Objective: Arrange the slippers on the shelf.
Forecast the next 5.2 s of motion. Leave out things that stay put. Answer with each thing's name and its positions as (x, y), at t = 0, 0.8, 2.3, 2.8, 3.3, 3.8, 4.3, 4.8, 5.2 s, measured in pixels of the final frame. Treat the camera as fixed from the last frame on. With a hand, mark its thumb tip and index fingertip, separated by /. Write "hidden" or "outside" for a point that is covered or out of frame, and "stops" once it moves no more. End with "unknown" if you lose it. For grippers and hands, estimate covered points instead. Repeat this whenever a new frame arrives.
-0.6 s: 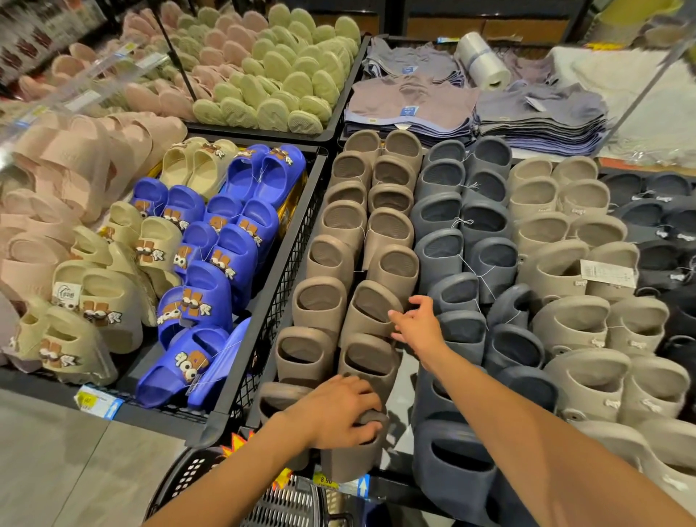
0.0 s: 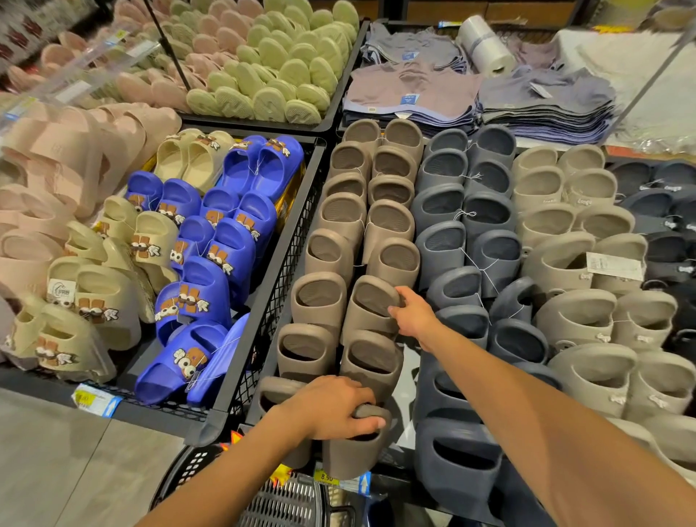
brown slipper: (393, 263) (393, 263) (385, 263) (389, 263) (387, 265) (378, 263) (382, 267) stops
left hand: (381, 420)/(364, 408) (384, 410)/(376, 391) (339, 237)/(346, 232) (345, 247)/(351, 231) (381, 296)/(385, 283) (374, 294)/(377, 285) (366, 298)/(381, 273) (337, 327)/(333, 319) (329, 344)/(334, 338)
right hand: (389, 307)/(386, 294) (383, 300)/(395, 294) (384, 252)/(392, 243) (388, 251)/(398, 241) (384, 247)/(394, 241) (372, 245)/(386, 240) (400, 262)/(410, 266) (388, 356)/(388, 343) (372, 351)/(372, 341)

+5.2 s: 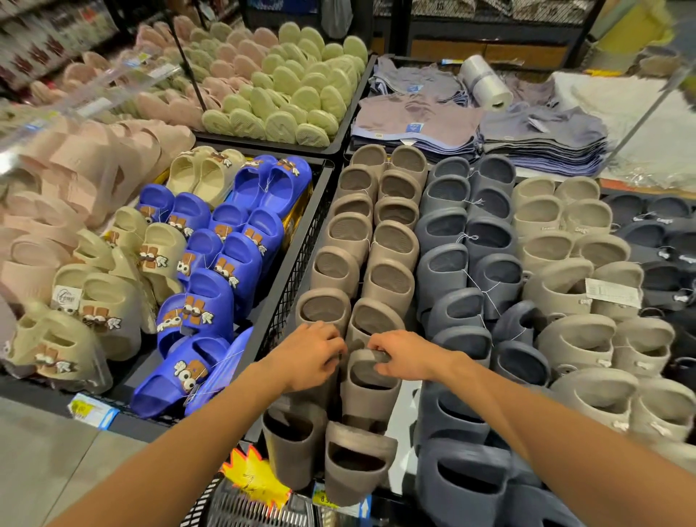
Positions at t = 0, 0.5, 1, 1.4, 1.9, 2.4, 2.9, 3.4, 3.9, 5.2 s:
left hand: (335, 359)/(339, 354) (384, 380)/(386, 373) (418, 359)/(407, 351) (538, 397)/(516, 384) (662, 434)/(634, 434) outside outside outside outside (637, 469)/(638, 442)
right hand: (376, 369)/(377, 358) (388, 372)/(383, 346) (466, 371)/(477, 366) (689, 469)/(695, 481) outside outside outside outside outside outside/(691, 443)

